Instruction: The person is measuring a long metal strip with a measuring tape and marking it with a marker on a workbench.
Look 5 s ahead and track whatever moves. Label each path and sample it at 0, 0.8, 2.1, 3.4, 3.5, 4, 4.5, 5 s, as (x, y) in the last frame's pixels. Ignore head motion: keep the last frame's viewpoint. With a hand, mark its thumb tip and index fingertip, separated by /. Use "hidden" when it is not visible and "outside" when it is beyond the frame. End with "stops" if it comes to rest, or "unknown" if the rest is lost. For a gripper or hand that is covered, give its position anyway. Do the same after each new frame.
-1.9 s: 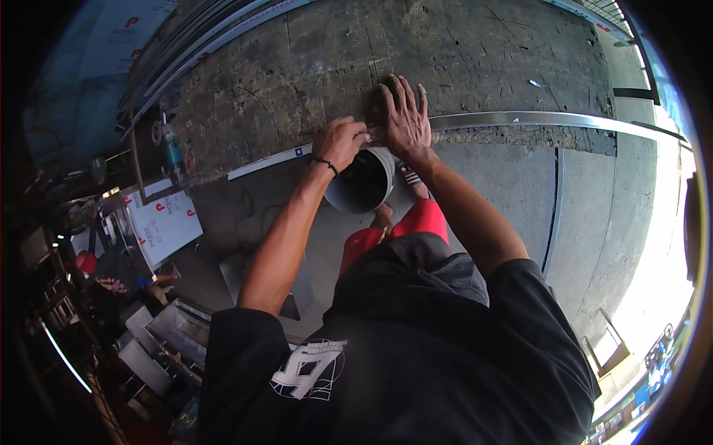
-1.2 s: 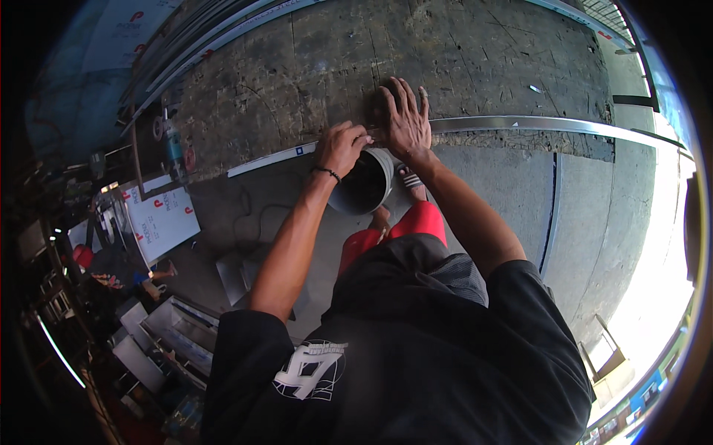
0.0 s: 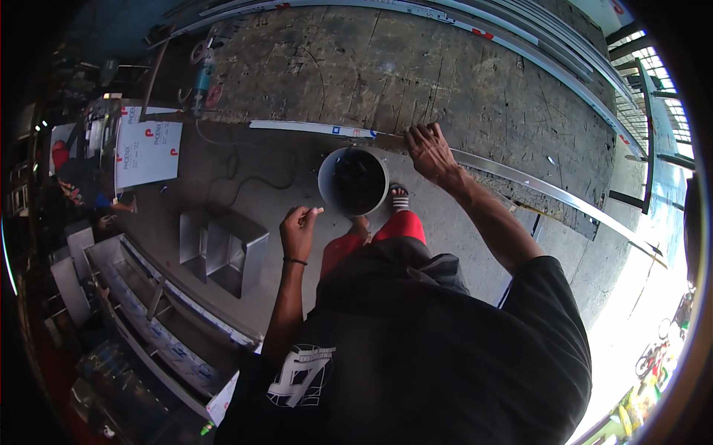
small pink cutter: (319, 210) (339, 166) (371, 137) hidden hidden hidden (340, 194) (340, 180)
left hand: (314, 206)/(311, 214) (336, 160)/(333, 165) (378, 146)/(373, 144) (364, 140)/(361, 137) (356, 141)/(354, 138) (351, 180)/(347, 178) (351, 199)/(347, 193) (352, 188)/(347, 180)
right hand: (413, 142)/(410, 135) (368, 182)/(362, 170) unknown

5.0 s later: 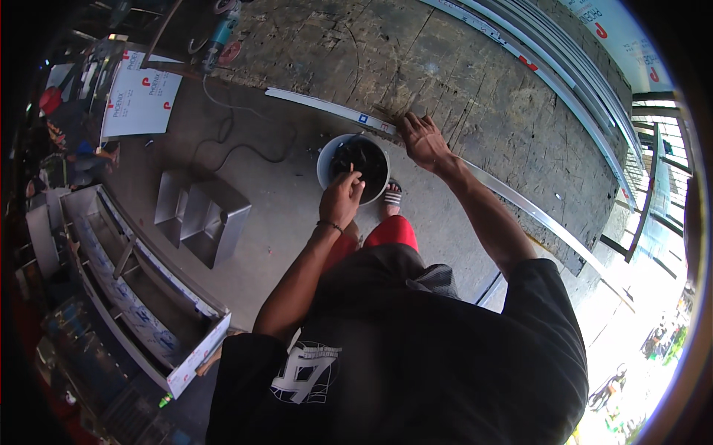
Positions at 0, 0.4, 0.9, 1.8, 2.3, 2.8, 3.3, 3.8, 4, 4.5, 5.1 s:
small pink cutter: (352, 169) (381, 135) (396, 130) (339, 108) (233, 110) (342, 177) (320, 167) (268, 128) (264, 102) (274, 96) (274, 94)
strip of protective film: hidden hidden hidden (349, 113) (264, 106) (350, 181) (327, 174) (352, 176) hidden hidden hidden
left hand: (364, 180)/(359, 171) (386, 131)/(380, 119) (397, 129)/(393, 122) (342, 102)/(336, 104) (237, 102)/(233, 107) (341, 172)/(339, 173) (321, 163)/(321, 164) (268, 124)/(274, 124) (262, 103)/(265, 107) (270, 91)/(271, 96) (272, 89)/(274, 95)
right hand: (404, 131)/(401, 122) (402, 131)/(403, 120) (409, 131)/(408, 124) (420, 147)/(430, 132) (422, 150)/(429, 131) (389, 163)/(389, 153) (324, 176)/(324, 167) (344, 186)/(345, 188) (343, 182)/(343, 183) (318, 109)/(316, 90) (321, 112)/(316, 90)

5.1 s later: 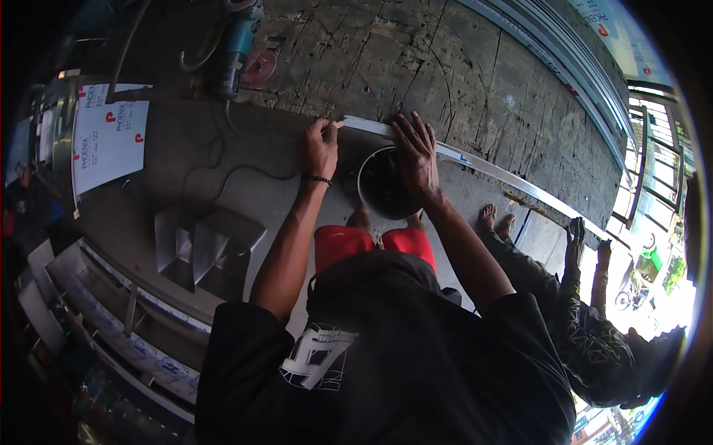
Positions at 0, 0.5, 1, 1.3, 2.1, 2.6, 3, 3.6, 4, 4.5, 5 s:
small pink cutter: (338, 123) (341, 123) (339, 125) (341, 125) (340, 121) (341, 115) (340, 116) (336, 121) (323, 117) (330, 116) (347, 120)
left hand: (336, 117)/(335, 123) (336, 118)/(337, 125) (332, 119)/(336, 124) (335, 121)/(339, 126) (336, 115)/(336, 120) (339, 108)/(336, 112) (337, 107)/(334, 111) (338, 113)/(335, 121) (326, 107)/(323, 113) (327, 109)/(324, 114) (348, 111)/(341, 116)

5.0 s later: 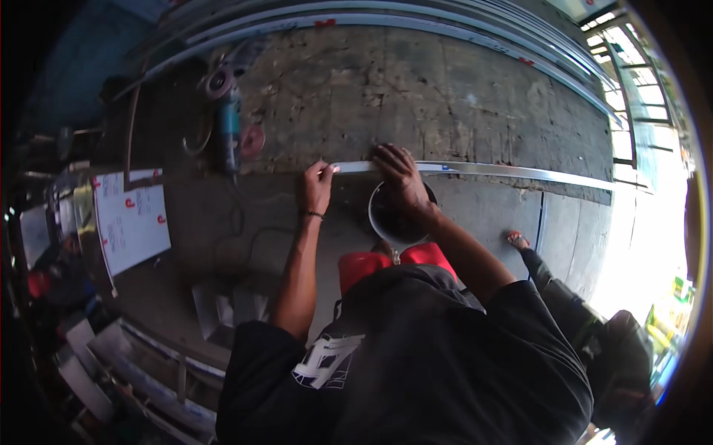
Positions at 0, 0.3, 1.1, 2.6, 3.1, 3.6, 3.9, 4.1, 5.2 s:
strip of protective film: hidden hidden hidden hidden hidden (358, 167) (371, 162) (369, 163) (399, 167)
left hand: (332, 162)/(329, 167) (316, 170)/(317, 176) (325, 170)/(326, 176) stops
right hand: (384, 177)/(379, 155) (349, 174)/(340, 160) (340, 164)/(329, 160) (350, 166)/(341, 160) (351, 164)/(349, 153) (365, 161)/(361, 159) (380, 154)/(378, 150) (371, 147)/(370, 146) (412, 164)/(412, 160)

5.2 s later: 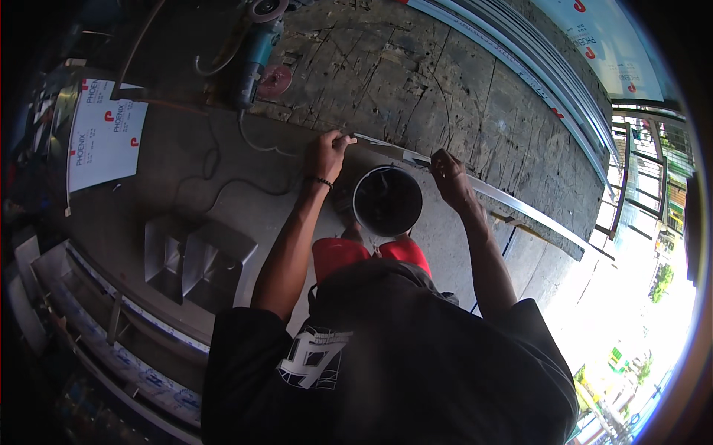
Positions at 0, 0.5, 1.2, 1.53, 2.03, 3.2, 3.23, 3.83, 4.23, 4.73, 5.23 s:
small pink cutter: (351, 139) (350, 140) (350, 140) (367, 146) (376, 147) (376, 151) (378, 151) (375, 150) (369, 152) (438, 167) (431, 162)
strip of protective film: (419, 160) (407, 222) hidden hidden hidden hidden hidden hidden hidden hidden hidden
strip of protective film: hidden (421, 161) (421, 161) (415, 158) (405, 153) (423, 163) (428, 164) (495, 192) (408, 219) hidden hidden
left hand: (347, 133)/(341, 139) (347, 133)/(339, 143) (346, 135)/(339, 144) (363, 139)/(359, 147) (372, 139)/(371, 146) (375, 144)/(372, 150) (376, 143)/(373, 150) (374, 142)/(366, 150) (373, 146)/(364, 153) (439, 160)/(430, 161) (435, 155)/(428, 158)
right hand: (432, 163)/(434, 159) (412, 216)/(410, 211) (392, 189)/(396, 155) (407, 155)/(411, 146) (410, 145)/(409, 139) (430, 164)/(427, 155) (433, 165)/(431, 155) (523, 208)/(517, 206) (419, 217)/(418, 212) (426, 213)/(424, 202) (461, 180)/(461, 172)

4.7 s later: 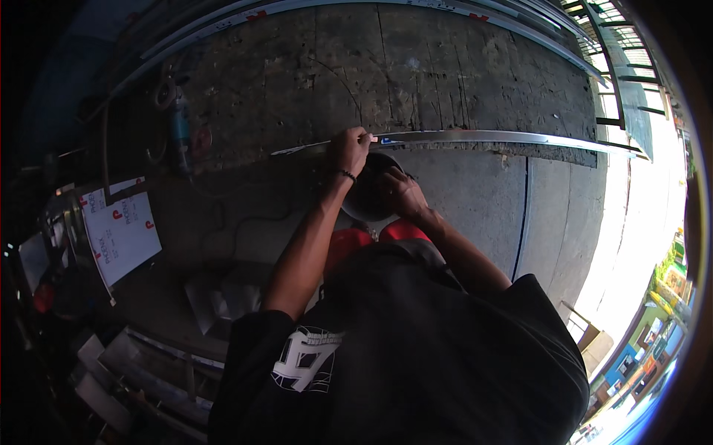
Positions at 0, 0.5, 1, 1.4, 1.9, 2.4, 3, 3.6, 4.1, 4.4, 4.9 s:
small pink cutter: (372, 138) (364, 137) (371, 141) (360, 165) (343, 183) (356, 153) (349, 166) (282, 157) (278, 161) (292, 154) (282, 155)
left hand: (369, 131)/(363, 137) (364, 129)/(361, 135) (368, 131)/(365, 136) (355, 159)/(354, 167) (339, 176)/(342, 184) (352, 149)/(352, 153) (342, 163)/(344, 170) (275, 157)/(278, 170) (273, 158)/(278, 161) (284, 154)/(289, 158) (276, 153)/(280, 159)
right hand: (382, 187)/(376, 178) (398, 140)/(393, 132) (393, 138)/(390, 133) (386, 136)/(376, 129) (377, 137)/(366, 128) (390, 134)/(384, 124) (389, 183)/(382, 175) (317, 154)/(313, 148) (303, 149)/(294, 140) (336, 147)/(330, 136) (367, 189)/(364, 181)

